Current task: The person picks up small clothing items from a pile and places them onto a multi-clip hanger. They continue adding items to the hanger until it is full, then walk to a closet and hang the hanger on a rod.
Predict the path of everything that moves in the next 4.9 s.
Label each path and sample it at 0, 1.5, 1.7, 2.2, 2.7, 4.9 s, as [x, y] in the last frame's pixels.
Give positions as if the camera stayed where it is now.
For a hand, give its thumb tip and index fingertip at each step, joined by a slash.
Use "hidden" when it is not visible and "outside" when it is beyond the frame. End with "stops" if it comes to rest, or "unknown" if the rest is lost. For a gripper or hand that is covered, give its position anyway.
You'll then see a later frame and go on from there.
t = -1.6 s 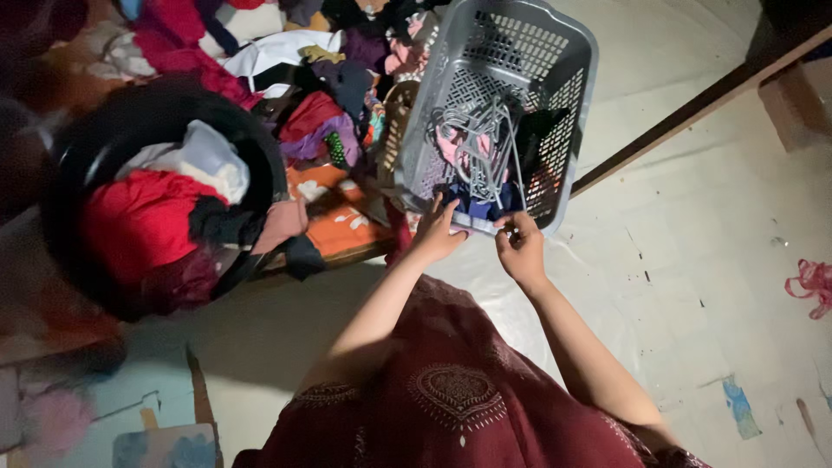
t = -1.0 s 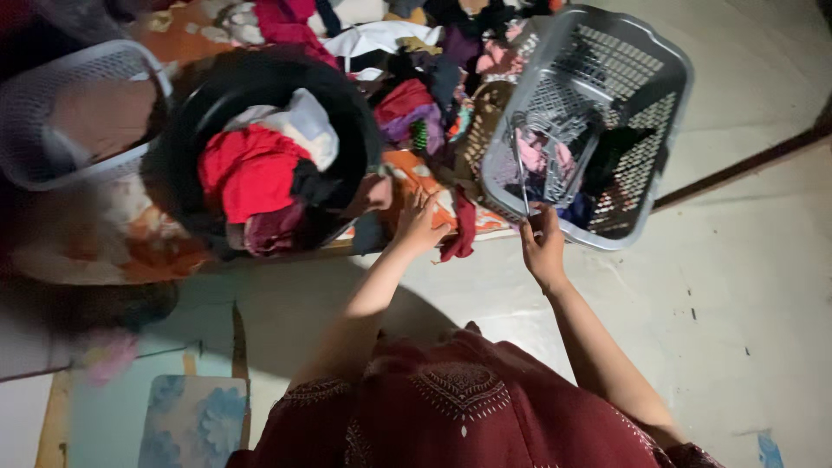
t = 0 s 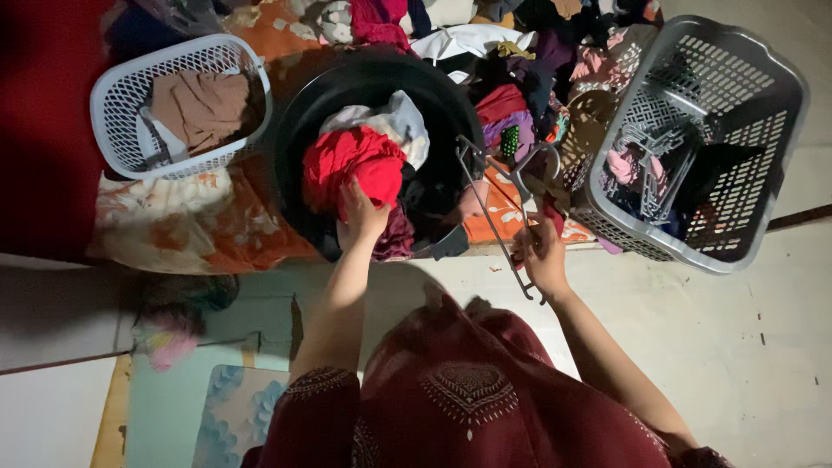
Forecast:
gray plastic hanger: [515, 214] [465, 128] [468, 132] [510, 70] [532, 41] [467, 69]
bright red garment: [352, 166] [401, 104] [387, 84] [392, 77] [392, 67] [322, 7]
left hand: [389, 202]/[351, 173] [367, 81]/[385, 85] [335, 54]/[375, 61] [339, 47]/[350, 52] [347, 86]/[333, 49] [281, 19]/[298, 6]
right hand: [523, 231]/[525, 219] [440, 163]/[450, 127] [451, 133]/[447, 125] [501, 85]/[491, 89] [526, 33]/[523, 28] [450, 5]/outside

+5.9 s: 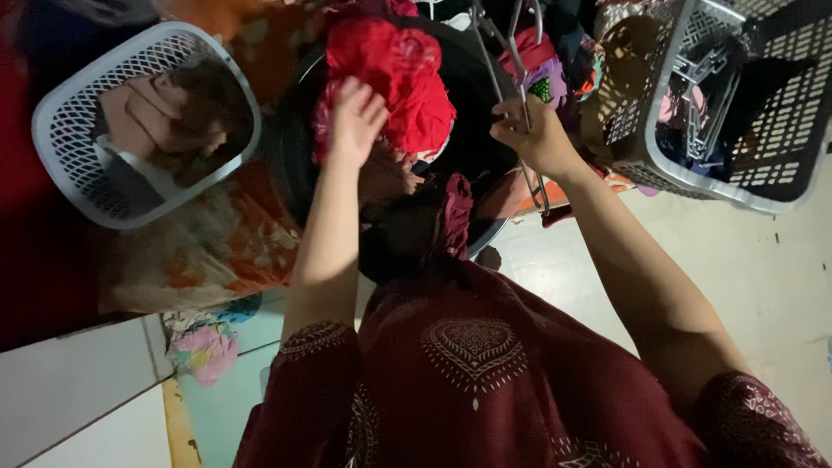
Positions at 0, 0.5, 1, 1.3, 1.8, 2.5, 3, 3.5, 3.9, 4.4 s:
gray plastic hanger: [519, 97] [521, 131] [519, 126] [527, 84] [575, 80] [630, 51] [592, 94] [554, 117] [555, 120] [542, 121]
bright red garment: [390, 88] [412, 107] stops
maroon underwear: [454, 214] [457, 211] [470, 164] [509, 128] [537, 137] [562, 123] [440, 107] [425, 113] [400, 117] [412, 119]
left hand: [356, 92]/[356, 80] [454, 205]/[444, 198] [475, 128]/[473, 126] [508, 116]/[497, 101] [474, 112]/[470, 102] [442, 105]/[452, 111] [399, 60]/[420, 64] [380, 47]/[388, 37] [385, 50]/[395, 55] [382, 54]/[387, 44]
right hand: [495, 132]/[500, 112] [500, 161]/[504, 146] [491, 170]/[503, 140] [503, 143]/[519, 116] [551, 121]/[571, 107] [606, 106]/[622, 91] [633, 96]/[598, 149] [615, 130]/[606, 171] [619, 141]/[611, 183] [592, 138]/[595, 180]

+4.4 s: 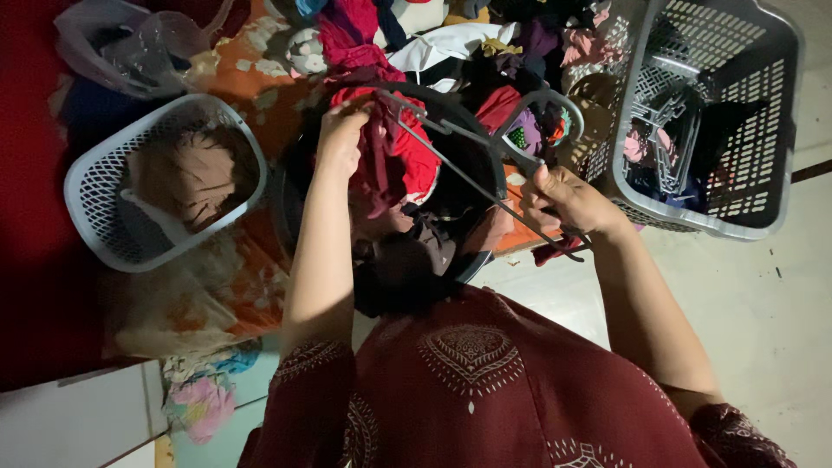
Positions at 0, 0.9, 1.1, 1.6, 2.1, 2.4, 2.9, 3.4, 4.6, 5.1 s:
gray plastic hanger: [499, 156] [497, 153] [497, 153] [497, 145] [539, 124] [546, 126] [563, 136] [537, 145] [611, 359] [624, 410]
maroon underwear: [380, 153] [385, 146] [380, 150] [397, 141] [460, 80] [508, 75] [575, 93] [514, 88] [593, 291] [614, 345]
black underwear: hidden hidden hidden hidden hidden [455, 227] [459, 219] [467, 195] [541, 333] [565, 433]
left hand: [368, 110]/[372, 103] [392, 109]/[380, 106] [388, 104]/[386, 96] [392, 101]/[390, 94] [423, 165]/[421, 170] [457, 223]/[459, 215] [460, 224]/[455, 212] [468, 194]/[470, 192] [512, 268]/[520, 259] [538, 414]/[557, 382]
right hand: [542, 167]/[552, 205] [526, 157]/[530, 183] [523, 160]/[530, 187] [522, 159]/[526, 186] [558, 157]/[536, 151] [555, 148]/[541, 141] [552, 155]/[546, 150] [537, 179]/[539, 164] [580, 356]/[605, 373] [594, 395]/[620, 411]

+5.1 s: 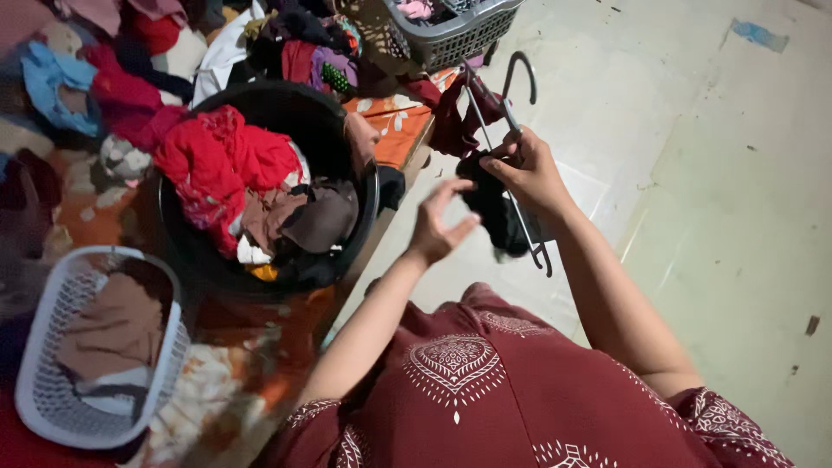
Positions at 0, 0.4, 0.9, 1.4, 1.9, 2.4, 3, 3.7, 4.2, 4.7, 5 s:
gray plastic hanger: [510, 149] [517, 146] [516, 160] [496, 159] [509, 131] [516, 136] [538, 136] [537, 140] [525, 144] [520, 134] [500, 131]
maroon underwear: [462, 114] [468, 107] [483, 113] [428, 116] [485, 95] [565, 139] [600, 154] [596, 171] [583, 173] [575, 177] [557, 158]
black underwear: [494, 205] [461, 203] [436, 211] [432, 206] [437, 206] [409, 212] [413, 182] [423, 192] [431, 199] [426, 184] [411, 177]
left hand: [475, 216]/[464, 181] [472, 233]/[464, 221] [434, 177]/[457, 178] [437, 170]/[455, 166] [431, 175]/[438, 173] [413, 187]/[422, 169] [401, 176]/[407, 152] [418, 181]/[425, 146] [431, 185]/[434, 155] [419, 177]/[419, 171] [402, 190]/[396, 172]
right hand: [486, 161]/[508, 153] [489, 152]/[510, 150] [493, 153]/[503, 157] [486, 172]/[494, 171] [513, 135]/[502, 130] [503, 132]/[507, 132] [530, 125]/[538, 122] [537, 123]/[545, 123] [529, 123]/[528, 127] [515, 113]/[516, 118] [487, 115]/[495, 116]

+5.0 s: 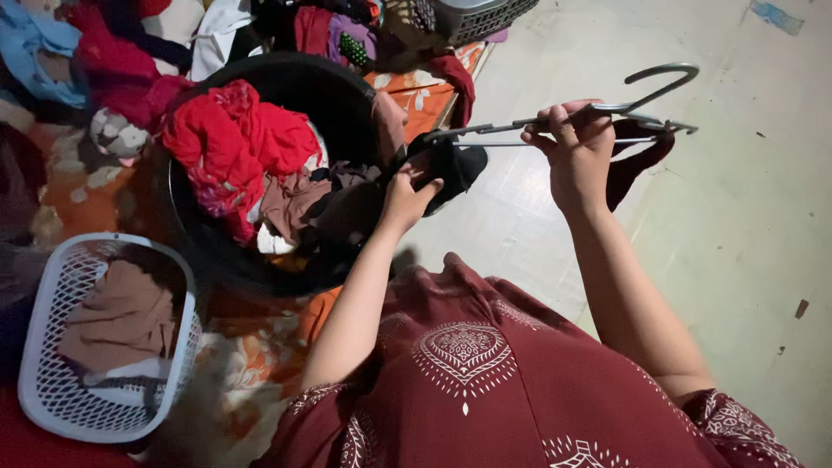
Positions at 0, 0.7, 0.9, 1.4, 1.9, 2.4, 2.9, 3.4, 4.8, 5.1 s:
gray plastic hanger: [572, 126] [531, 104] [504, 105] [451, 104] [437, 125] [444, 128] [428, 127] [397, 103] [435, 62] [482, 67]
maroon underwear: [637, 159] [521, 36] [457, 40] [401, 57] [401, 64] [407, 65] [410, 74] [388, 56] [321, 33] [347, 34]
black underwear: [449, 166] [465, 235] [466, 223] [440, 202] [423, 190] [438, 200] [443, 224] [416, 231] [455, 231] [471, 253]
dark brown bra: [348, 205] [348, 205] [348, 205] [348, 205] [348, 205] [356, 200] [336, 150] [326, 177] [400, 150] [439, 158]
larger black garment: hidden hidden hidden hidden hidden [355, 185] [334, 171] [331, 155] [271, 197] [271, 197]
left hand: [439, 180]/[432, 160] [365, 181]/[354, 163] [361, 181]/[353, 167] [350, 165]/[343, 156] [373, 192]/[363, 183] [359, 182]/[357, 179] [341, 167]/[333, 165] [330, 154]/[322, 148] [390, 181]/[378, 150] [406, 202]/[397, 159]
right hand: [559, 108]/[567, 108] [516, 101]/[515, 100] [499, 101]/[491, 111] [457, 110]/[447, 125] [440, 131]/[431, 142] [447, 135]/[440, 148] [408, 155]/[418, 152] [374, 136]/[383, 113] [426, 84]/[417, 55] [450, 106]/[442, 50]

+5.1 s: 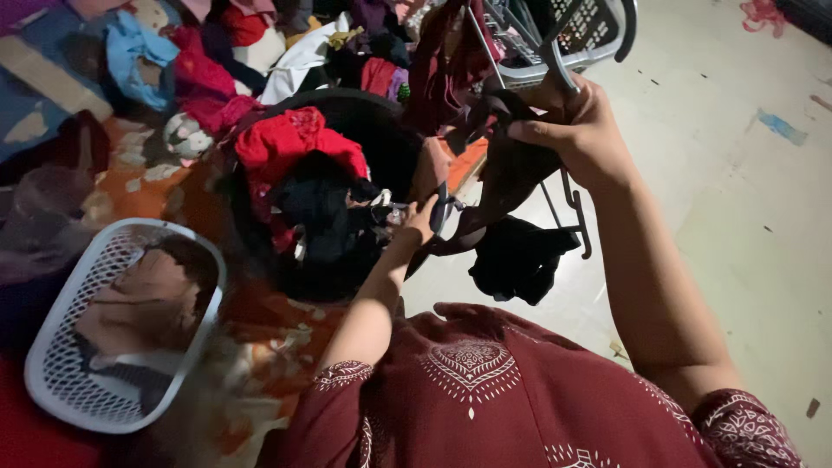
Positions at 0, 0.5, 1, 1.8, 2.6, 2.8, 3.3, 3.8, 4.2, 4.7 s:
gray plastic hanger: [553, 104] [629, 134] [642, 177] [618, 192] [598, 156] [613, 161] [668, 165] [672, 178] [658, 169] [580, 184]
maroon underwear: [449, 65] [547, 79] [597, 124] [577, 135] [601, 94] [574, 110] [676, 115] [664, 128] [670, 129] [540, 101]
black underwear: [520, 260] [583, 271] [588, 301] [575, 301] [522, 263] [513, 268] [549, 269] [536, 269] [547, 263] [535, 291]
dark brown bra: [501, 175] [549, 196] [574, 219] [581, 181] [569, 176] [552, 191] [576, 182] [573, 175] [559, 184] [546, 213]
left hand: [436, 233]/[434, 192] [437, 220]/[428, 214] [534, 169]/[537, 200] [555, 102]/[552, 125] [590, 147]/[589, 132] [509, 167]/[513, 151] [459, 180]/[456, 180] [481, 158]/[465, 168] [519, 153]/[504, 158] [571, 146]/[555, 152]
right hand: [520, 131]/[521, 87] [605, 162]/[623, 140] [615, 198]/[626, 180] [597, 200]/[610, 192] [579, 148]/[585, 138] [597, 149]/[607, 149] [657, 149]/[669, 152] [673, 152]/[682, 162] [635, 156]/[648, 158] [550, 187]/[571, 179]

